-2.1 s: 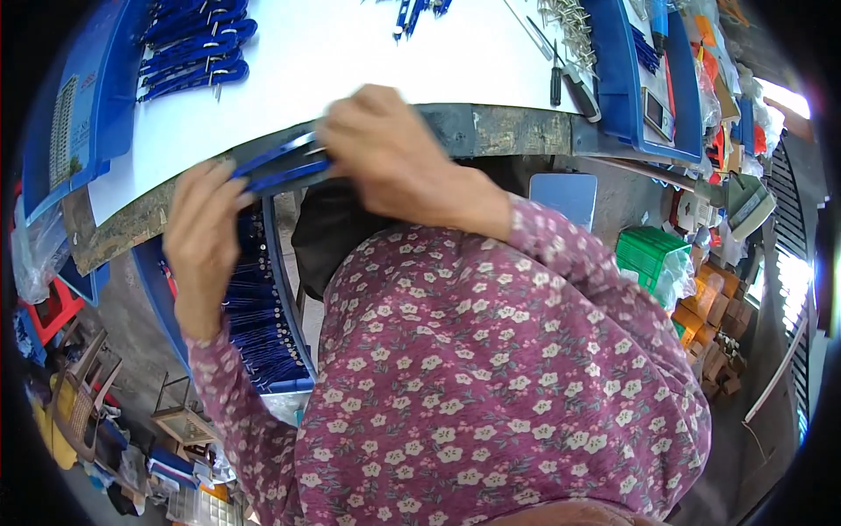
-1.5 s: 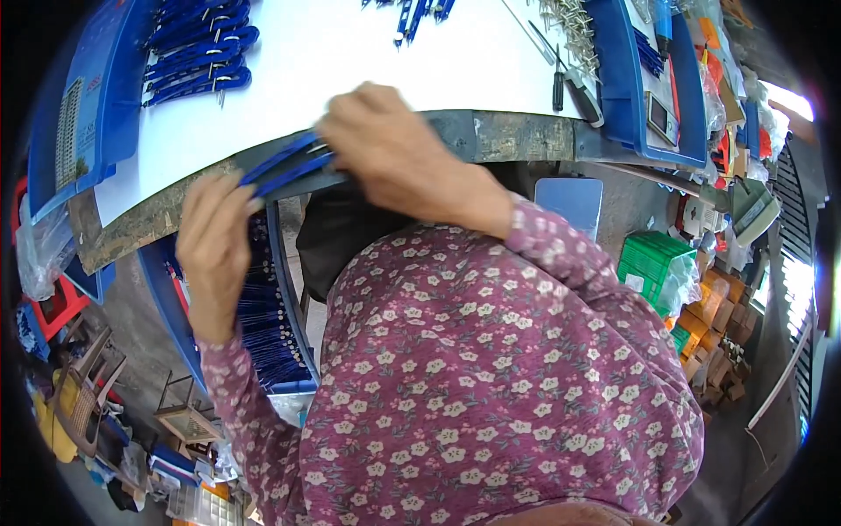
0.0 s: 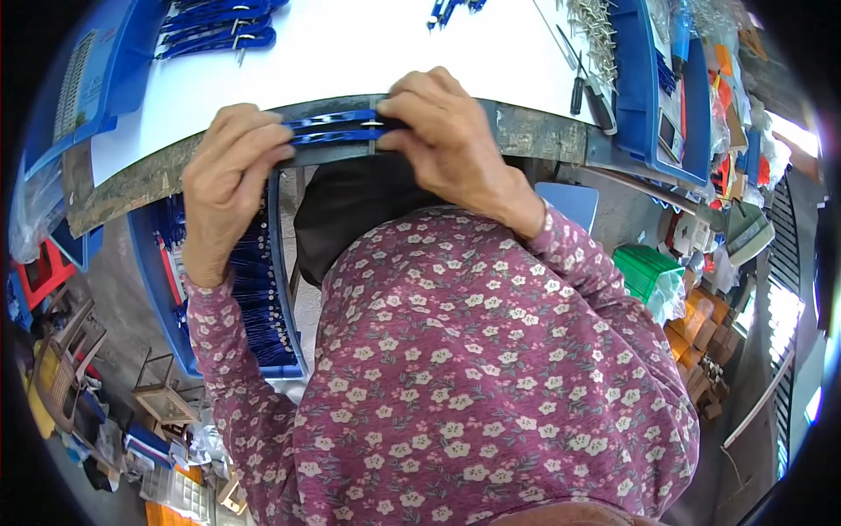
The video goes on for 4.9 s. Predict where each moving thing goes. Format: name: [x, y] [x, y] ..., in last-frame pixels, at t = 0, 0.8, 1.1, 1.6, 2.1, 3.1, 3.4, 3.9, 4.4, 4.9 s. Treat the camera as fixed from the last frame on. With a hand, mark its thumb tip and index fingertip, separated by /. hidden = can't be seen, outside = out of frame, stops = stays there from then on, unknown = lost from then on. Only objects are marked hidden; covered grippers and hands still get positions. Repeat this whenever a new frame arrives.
blue slotted handle assembly with metal pins: [335, 128] [343, 119] [269, 129] [244, 145] [289, 138] [435, 25] [435, 26] [446, 39] [450, 49] [418, 47]
left hand: [275, 148]/[277, 136] [287, 135]/[292, 121] [215, 154]/[225, 129] [199, 178]/[206, 144] [293, 191]/[285, 179] [447, 76]/[436, 56] [446, 76]/[437, 55] [449, 91]/[447, 69] [448, 100]/[457, 75] [384, 94]/[402, 67]
right hand: [387, 142]/[381, 113] [397, 132]/[393, 104] [320, 133]/[317, 117] [290, 138]/[287, 121] [317, 100]/[301, 71] outside outside [475, 15]/outside [478, 20]/outside outside/[447, 2]

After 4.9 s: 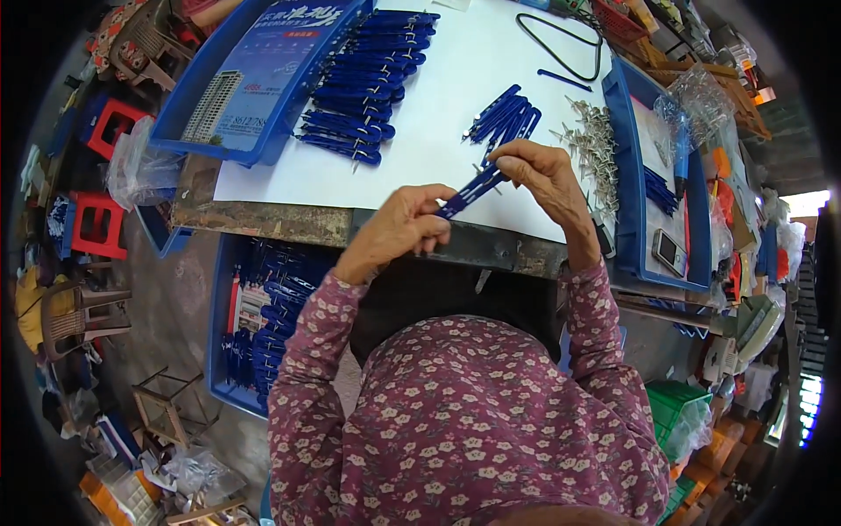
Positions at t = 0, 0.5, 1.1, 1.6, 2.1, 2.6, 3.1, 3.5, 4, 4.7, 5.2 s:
blue slotted handle assembly with metal pins: [470, 192] [389, 159] [349, 129] [351, 136] [353, 134] hidden hidden hidden hidden hidden hidden
left hand: [446, 220]/[460, 205] [347, 168]/[368, 149] [313, 126]/[320, 102] [329, 137]/[333, 115] [338, 146]/[341, 127] [356, 148]/[360, 131] [402, 158]/[414, 137] [443, 206]/[466, 194] [449, 224]/[473, 212] stops
right hand: [500, 161]/[491, 161] [422, 155]/[432, 177] [389, 136]/[398, 159] [392, 130]/[395, 152] [408, 140]/[405, 156] [428, 144]/[417, 167] [713, 197]/[655, 188] unknown

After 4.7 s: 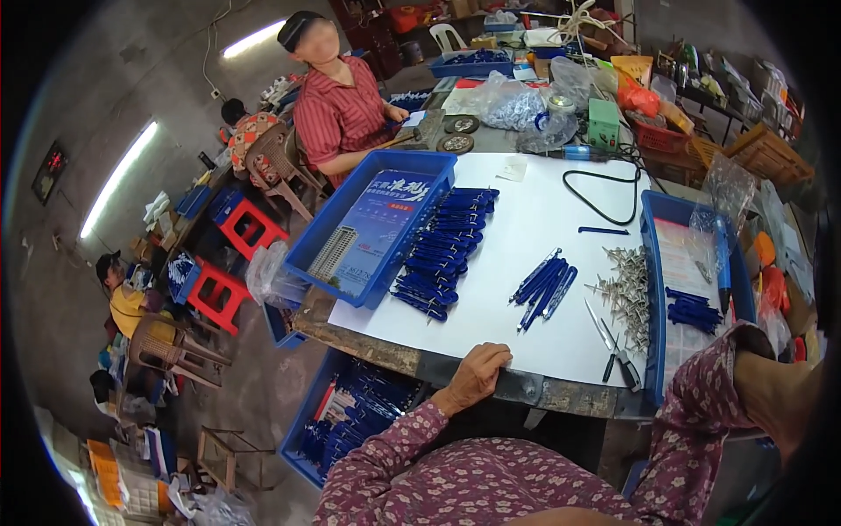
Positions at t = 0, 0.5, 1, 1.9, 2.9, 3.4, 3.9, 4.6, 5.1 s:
left hand: [497, 364]/[509, 356] [496, 367]/[510, 357] [503, 366]/[511, 357] [502, 365]/[511, 356] [500, 366]/[509, 359] [497, 361]/[508, 353] [496, 366]/[508, 358] [499, 366]/[508, 356] [341, 224]/[328, 202]

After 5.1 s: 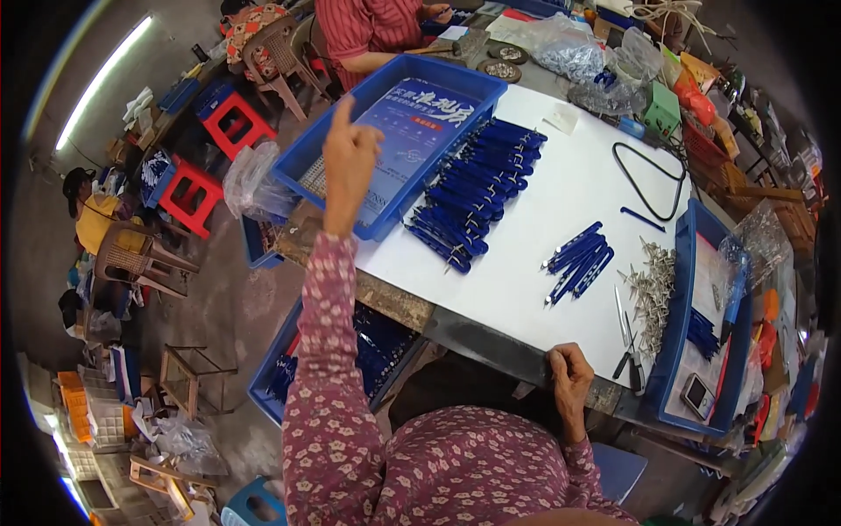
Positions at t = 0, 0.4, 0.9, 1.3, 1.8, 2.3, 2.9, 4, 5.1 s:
left hand: [371, 133]/[358, 101] [511, 300]/[522, 271] [518, 317]/[531, 301] [517, 318]/[527, 308] [515, 320]/[522, 308] [517, 323]/[523, 312] [517, 319]/[523, 311] [411, 246]/[415, 229] [330, 203]/[308, 183]

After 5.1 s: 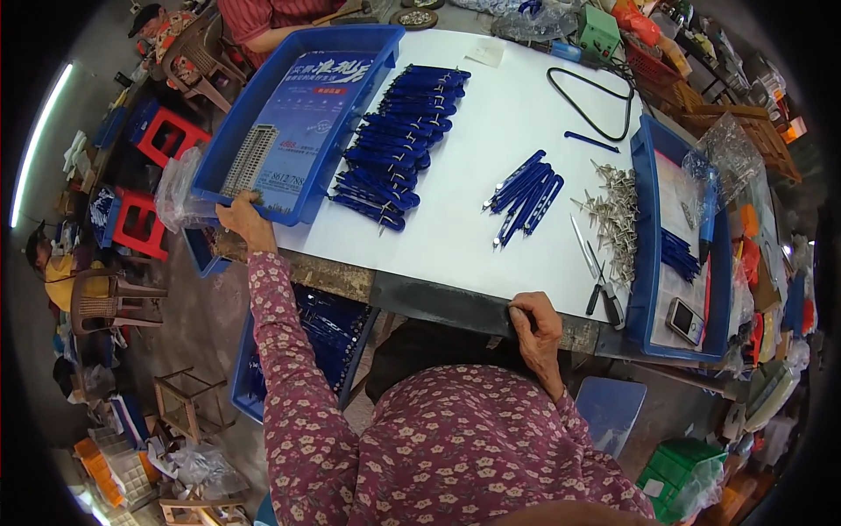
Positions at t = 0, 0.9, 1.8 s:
left hand: [250, 193]/[226, 180] [252, 201]/[226, 193] [291, 163]/[291, 148]

